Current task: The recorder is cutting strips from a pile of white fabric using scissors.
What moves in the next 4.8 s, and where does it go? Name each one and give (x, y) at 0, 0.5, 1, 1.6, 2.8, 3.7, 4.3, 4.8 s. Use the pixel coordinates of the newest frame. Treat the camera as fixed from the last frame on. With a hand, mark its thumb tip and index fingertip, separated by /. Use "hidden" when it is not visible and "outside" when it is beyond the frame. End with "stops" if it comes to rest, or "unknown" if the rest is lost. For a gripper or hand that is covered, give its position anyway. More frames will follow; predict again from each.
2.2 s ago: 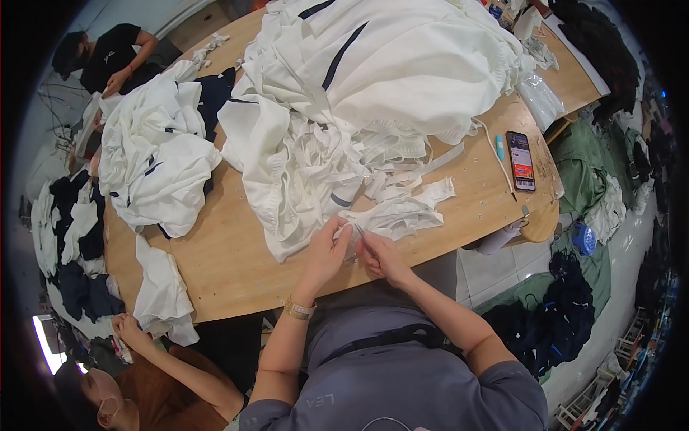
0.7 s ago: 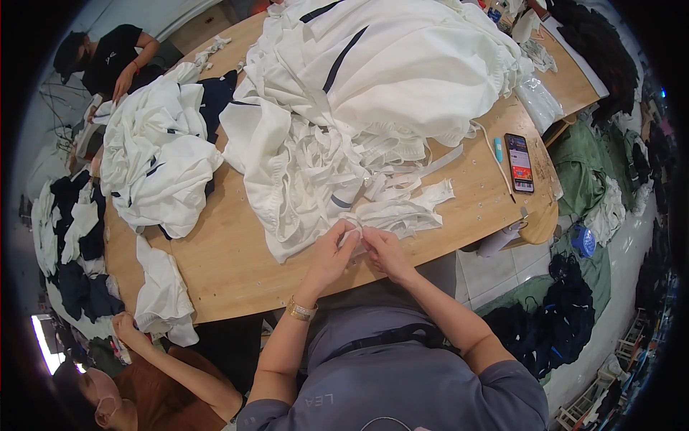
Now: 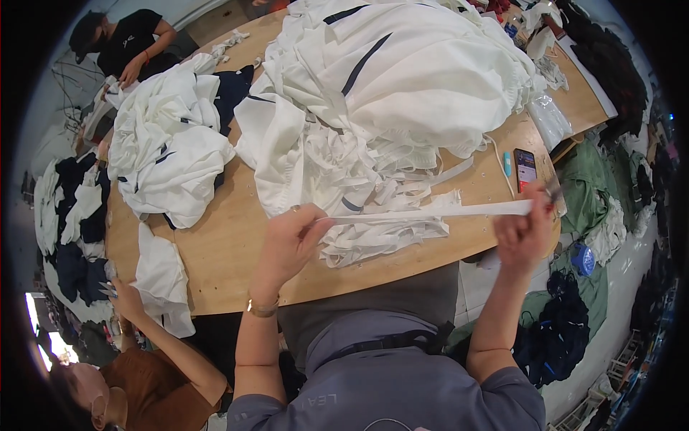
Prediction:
small thread snips: (549, 192) (515, 186) (537, 187) (431, 234) (368, 247) (485, 187) (378, 246) (370, 243)
white fabric strip: (425, 213) (378, 218) (443, 221) (375, 224) (358, 238) (380, 224) (356, 232) (357, 236)
left hand: (330, 222)/(321, 226) (310, 238)/(304, 240) (422, 237)/(422, 220) (355, 231)/(349, 233) (365, 238)/(365, 242) (352, 235)/(354, 245) (365, 232)/(362, 236) (366, 233)/(366, 238)
right hand: (539, 197)/(530, 194) (508, 184)/(507, 196) (528, 190)/(521, 194) (432, 225)/(423, 237) (373, 237)/(373, 259) (471, 187)/(471, 195) (386, 243)/(379, 266) (378, 234)/(373, 255)

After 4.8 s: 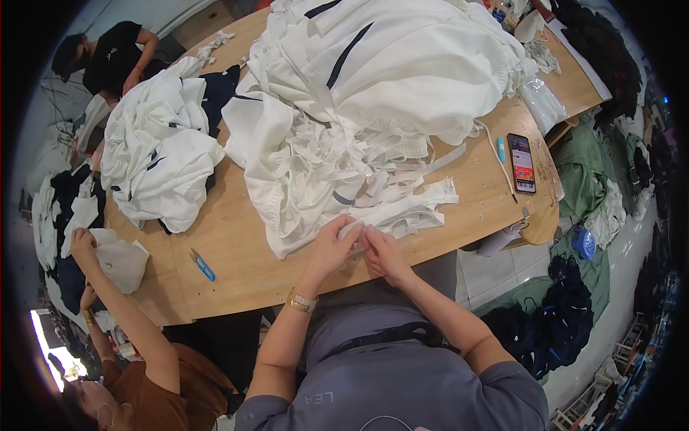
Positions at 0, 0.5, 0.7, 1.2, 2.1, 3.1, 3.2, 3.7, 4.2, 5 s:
small thread snips: (364, 236) (381, 223) (430, 204) (414, 177) (433, 182) (375, 232) (372, 232) (371, 232) (467, 199) (315, 116)
white fabric strip: (351, 230) (359, 221) (396, 210) hidden hidden hidden hidden hidden hidden hidden
white fabric strip: hidden hidden hidden (352, 158) (388, 202) (365, 217) (365, 217) (366, 219) hidden hidden
left hand: (360, 226)/(359, 231) (366, 225)/(365, 225) (379, 201)/(372, 190) (352, 168)/(343, 162) (356, 221)/(342, 188) (359, 220)/(358, 223) (359, 222)/(358, 224) (365, 227)/(364, 228) (382, 183)/(381, 170) (247, 120)/(246, 111)
right hand: (371, 227)/(368, 248) (388, 216)/(381, 240) (441, 199)/(420, 215) (394, 172)/(392, 154) (414, 191)/(421, 195) (380, 228)/(370, 250) (378, 224)/(368, 247) (377, 221)/(373, 243) (480, 195)/(458, 200) (297, 148)/(313, 153)

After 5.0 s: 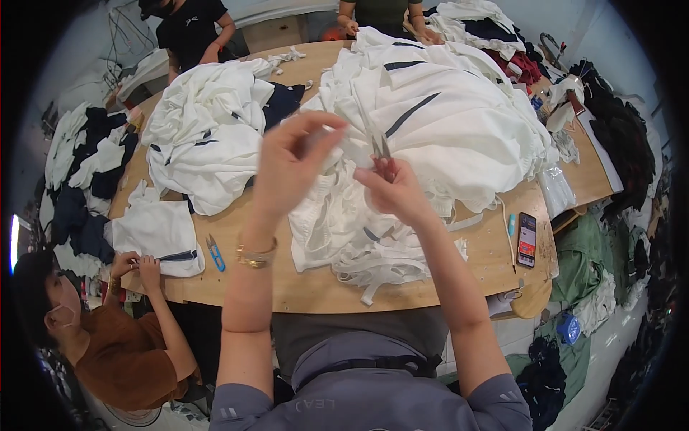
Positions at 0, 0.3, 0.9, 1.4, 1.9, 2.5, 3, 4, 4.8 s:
small thread snips: (382, 155) (445, 137) (596, 194) (455, 230) (463, 237) (391, 275) (370, 266) (416, 246) (382, 277)
long white fabric strip: (353, 145) (317, 146) (340, 205) (358, 245) (386, 247) (366, 253) (366, 258) (379, 263) (364, 256)
left hand: (338, 138)/(339, 131) (253, 143)/(240, 123) (201, 221)/(185, 228) (345, 252)/(337, 216) (375, 247)/(373, 253) (360, 253)/(357, 260) (364, 260)/(361, 265) (380, 269)/(380, 256) (365, 256)/(360, 259)
right hand: (360, 176)/(371, 185) (417, 151)/(417, 160) (593, 181)/(584, 188) (443, 230)/(441, 236) (449, 239)/(453, 244) (399, 267)/(386, 287) (377, 262)/(369, 282) (405, 250)/(405, 255) (391, 271)/(381, 288)

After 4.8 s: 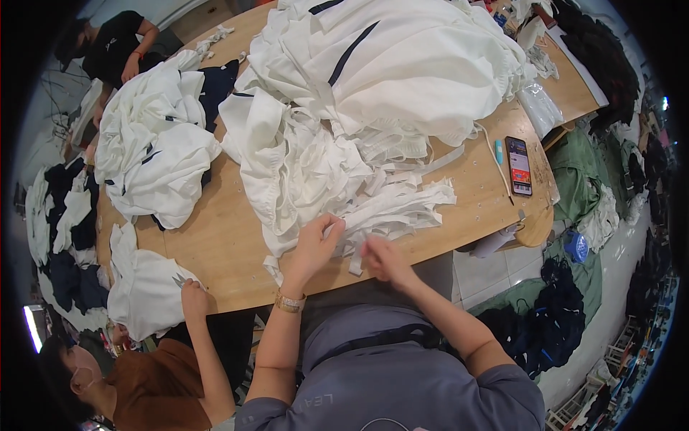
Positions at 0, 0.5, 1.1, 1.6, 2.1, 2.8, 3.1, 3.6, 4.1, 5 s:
small thread snips: (366, 241) (353, 237) (371, 216) (488, 166) (367, 239) (387, 231) (377, 235) (374, 231) (365, 232) (364, 234)
long white fabric strip: (341, 223) (345, 228) (350, 229) (371, 216) (345, 224) (366, 225) (358, 230) (353, 224) (347, 229) (346, 229)
left hand: (341, 224)/(338, 226) (346, 230)/(344, 232) (357, 232)/(355, 226) (346, 228)/(346, 236) (352, 223)/(350, 229) (373, 228)/(370, 228) (366, 230)/(363, 234) (358, 225)/(358, 227) (354, 230)/(353, 230) (353, 226)/(355, 231)
right hand: (374, 233)/(368, 252) (358, 229)/(357, 251) (362, 224)/(362, 231) (478, 166)/(476, 177) (373, 233)/(367, 256) (389, 219)/(379, 244) (383, 223)/(376, 247) (380, 218)/(371, 244) (371, 224)/(364, 250) (369, 225)/(362, 249)

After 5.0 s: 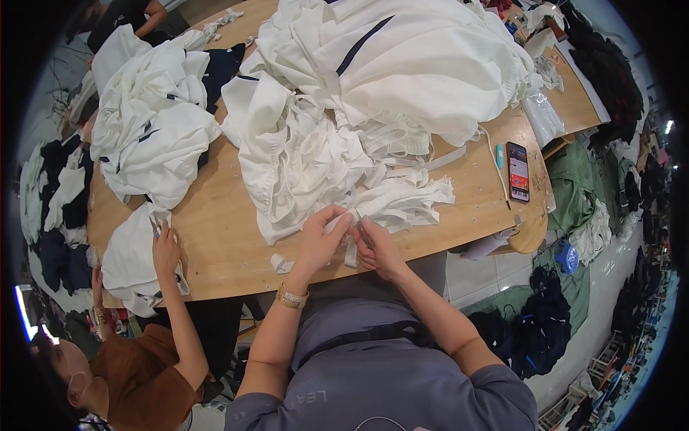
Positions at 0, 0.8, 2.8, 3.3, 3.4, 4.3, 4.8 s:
small thread snips: (361, 226) (358, 228) (358, 227) (378, 210) (377, 210) (483, 184) (442, 194)
long white fabric strip: (342, 220) (345, 223) (343, 223) (347, 224) (348, 224) (368, 205) hidden
left hand: (350, 217)/(352, 223) (351, 220)/(350, 225) (351, 222)/(350, 223) (355, 225)/(352, 223) (357, 225)/(353, 222) (293, 219)/(288, 216) (364, 205)/(360, 196)
right hand: (367, 217)/(357, 241) (365, 219)/(363, 241) (366, 220)/(363, 245) (373, 214)/(365, 227) (365, 217)/(363, 225) (472, 179)/(472, 181) (429, 189)/(427, 191)

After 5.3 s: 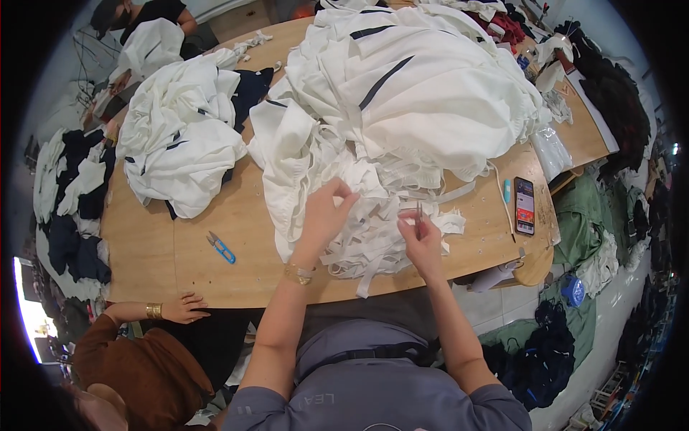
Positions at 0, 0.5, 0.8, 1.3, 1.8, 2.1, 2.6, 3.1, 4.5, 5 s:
small thread snips: (419, 218) (421, 154) (457, 188) (458, 236) (388, 258) (382, 255) (379, 252) (376, 254) (372, 152) (458, 152)
white fabric strip: (353, 196) (311, 160) (365, 212) (394, 240) (380, 245) (378, 242) (375, 241) (371, 244) hidden hidden
long white fabric strip: hidden hidden hidden hidden hidden hidden hidden hidden (343, 146) (311, 158)
left hand: (354, 200)/(343, 193) (239, 161)/(232, 166) (317, 224)/(318, 226) (369, 243)/(362, 239) (376, 246)/(370, 238) (376, 244)/(368, 231) (372, 243)/(364, 231) (371, 247)/(360, 232) (335, 139)/(337, 143) (192, 164)/(197, 167)
right hand: (400, 224)/(400, 217) (394, 171)/(396, 171) (437, 196)/(438, 201) (459, 225)/(447, 234) (394, 255)/(382, 273) (389, 248)/(376, 268) (388, 246)/(374, 265) (382, 247)/(375, 267) (346, 164)/(345, 149) (441, 165)/(439, 168)

